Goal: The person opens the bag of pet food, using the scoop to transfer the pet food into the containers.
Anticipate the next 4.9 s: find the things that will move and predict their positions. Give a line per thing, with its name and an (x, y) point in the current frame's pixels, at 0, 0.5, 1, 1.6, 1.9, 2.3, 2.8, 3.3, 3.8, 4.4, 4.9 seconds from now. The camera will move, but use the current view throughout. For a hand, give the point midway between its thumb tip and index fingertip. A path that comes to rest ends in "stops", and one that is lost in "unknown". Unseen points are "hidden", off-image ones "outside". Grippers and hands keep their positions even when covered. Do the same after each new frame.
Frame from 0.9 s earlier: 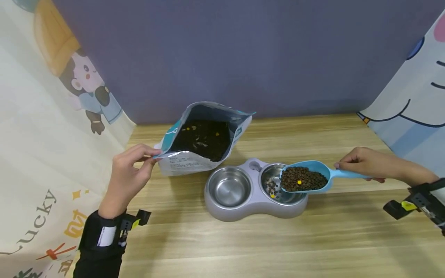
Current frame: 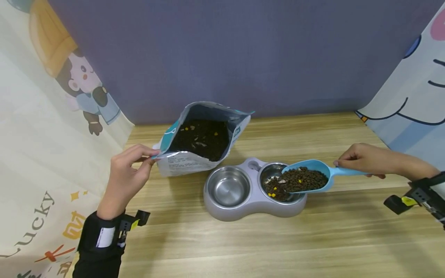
light blue plastic scoop: (319, 175) (322, 173) (323, 172) (324, 171) (325, 169) (324, 169) (321, 166) stops
right hand: (341, 168) (343, 166) (344, 166) (343, 163) (344, 162) (346, 163) (340, 159) (340, 159) (341, 158) (335, 157) (333, 158)

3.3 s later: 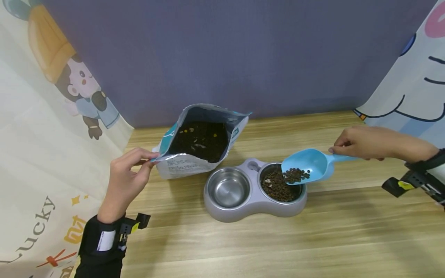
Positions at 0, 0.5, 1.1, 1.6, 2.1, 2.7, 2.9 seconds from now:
light blue plastic scoop: (318, 164) (317, 163) (317, 163) (317, 164) (318, 158) (315, 139) hidden
right hand: (338, 157) (339, 157) (333, 156) (331, 157) (335, 150) (341, 130) unknown

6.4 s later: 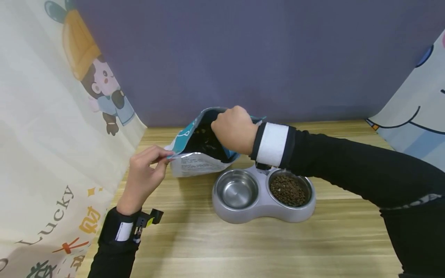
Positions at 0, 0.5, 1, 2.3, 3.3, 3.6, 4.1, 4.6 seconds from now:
light blue plastic scoop: (228, 151) (229, 156) (226, 155) (215, 145) (211, 143) stops
right hand: (230, 133) (230, 138) (226, 140) (220, 141) (219, 140) (218, 139) (219, 136) (216, 132)

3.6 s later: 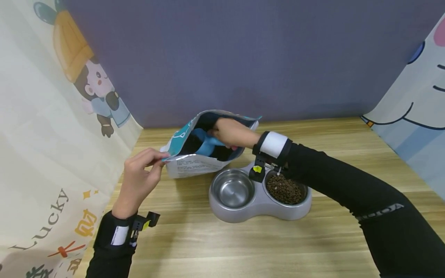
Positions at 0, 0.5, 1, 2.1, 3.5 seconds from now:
light blue plastic scoop: (207, 141) (206, 140) (206, 139) (206, 140) (225, 133)
right hand: (214, 138) (214, 136) (211, 131) (223, 133) (250, 131)

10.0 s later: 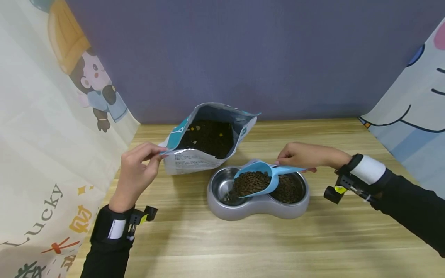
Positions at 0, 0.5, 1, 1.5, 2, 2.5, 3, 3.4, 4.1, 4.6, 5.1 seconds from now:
light blue plastic scoop: (267, 176) (266, 174) (267, 172) (267, 170) (267, 169) (263, 168) (258, 168) (255, 167) (250, 167) (259, 161) (274, 157)
right hand: (285, 169) (282, 167) (282, 164) (280, 163) (278, 161) (276, 160) (271, 159) (269, 159) (265, 159) (281, 154) (301, 149)

